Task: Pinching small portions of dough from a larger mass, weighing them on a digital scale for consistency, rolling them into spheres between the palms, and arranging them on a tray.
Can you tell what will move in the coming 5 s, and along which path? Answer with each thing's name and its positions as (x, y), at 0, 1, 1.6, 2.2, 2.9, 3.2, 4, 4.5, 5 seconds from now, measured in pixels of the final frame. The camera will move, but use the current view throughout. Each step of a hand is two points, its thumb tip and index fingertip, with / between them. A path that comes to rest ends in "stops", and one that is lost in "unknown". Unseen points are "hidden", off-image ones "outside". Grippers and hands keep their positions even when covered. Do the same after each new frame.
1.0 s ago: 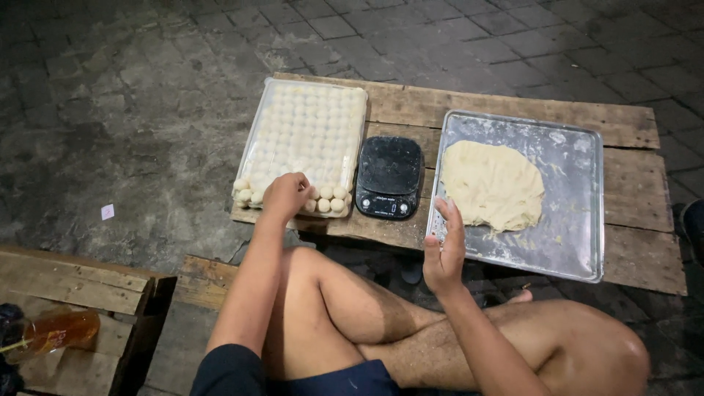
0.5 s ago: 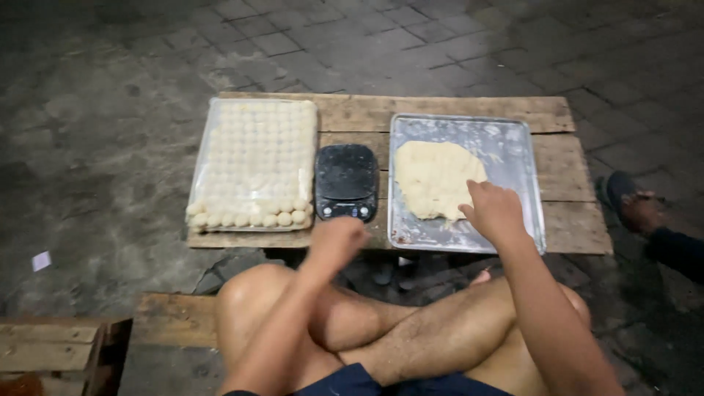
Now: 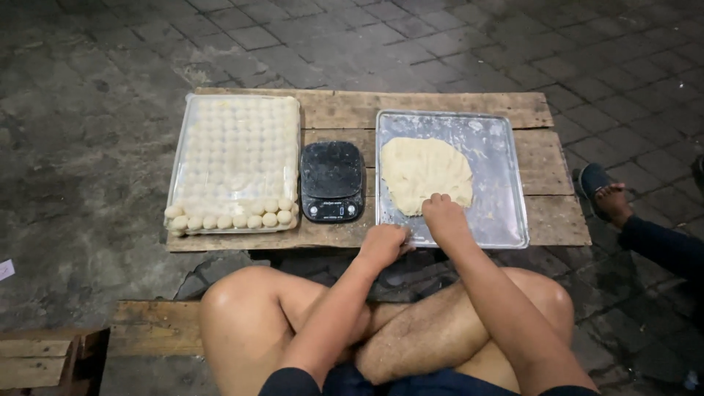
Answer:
small lump of dough: hidden (443, 200) (384, 202) (336, 174) stops
tiny pinch of dough: hidden hidden hidden hidden hidden hidden (422, 199) (357, 166) (324, 170)
left hand: (409, 248)/(400, 242) (409, 243)/(400, 239) (383, 197)/(379, 195) (335, 171)/(324, 157) (399, 281)/(395, 276) (398, 266)/(394, 262) (402, 269)/(392, 253) (402, 280)/(397, 266) (405, 282)/(404, 277)
right hand: (434, 214)/(432, 207) (439, 203)/(440, 197) (403, 201)/(411, 184) (437, 178)/(447, 164) (417, 214)/(420, 194) (423, 210)/(426, 201) (424, 202)/(429, 201) (364, 171)/(362, 169) (328, 173)/(331, 172)

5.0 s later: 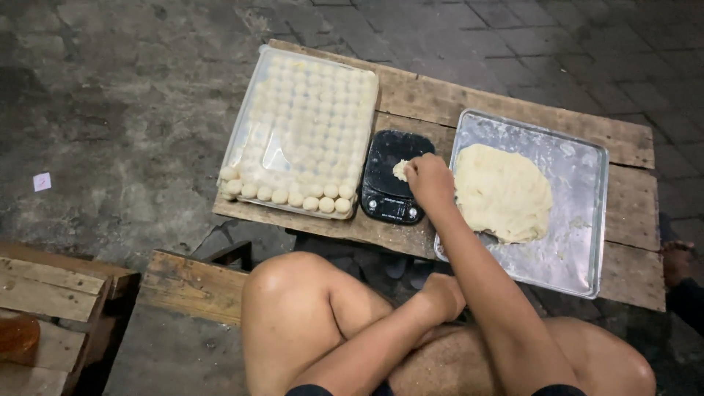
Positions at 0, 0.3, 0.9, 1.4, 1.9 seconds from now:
tiny pinch of dough: hidden hidden hidden (511, 230) (482, 196)
right hand: (409, 171)/(411, 170) (432, 166)/(433, 157) (510, 237)/(515, 240) (519, 232)/(519, 232) (488, 202)/(481, 201)

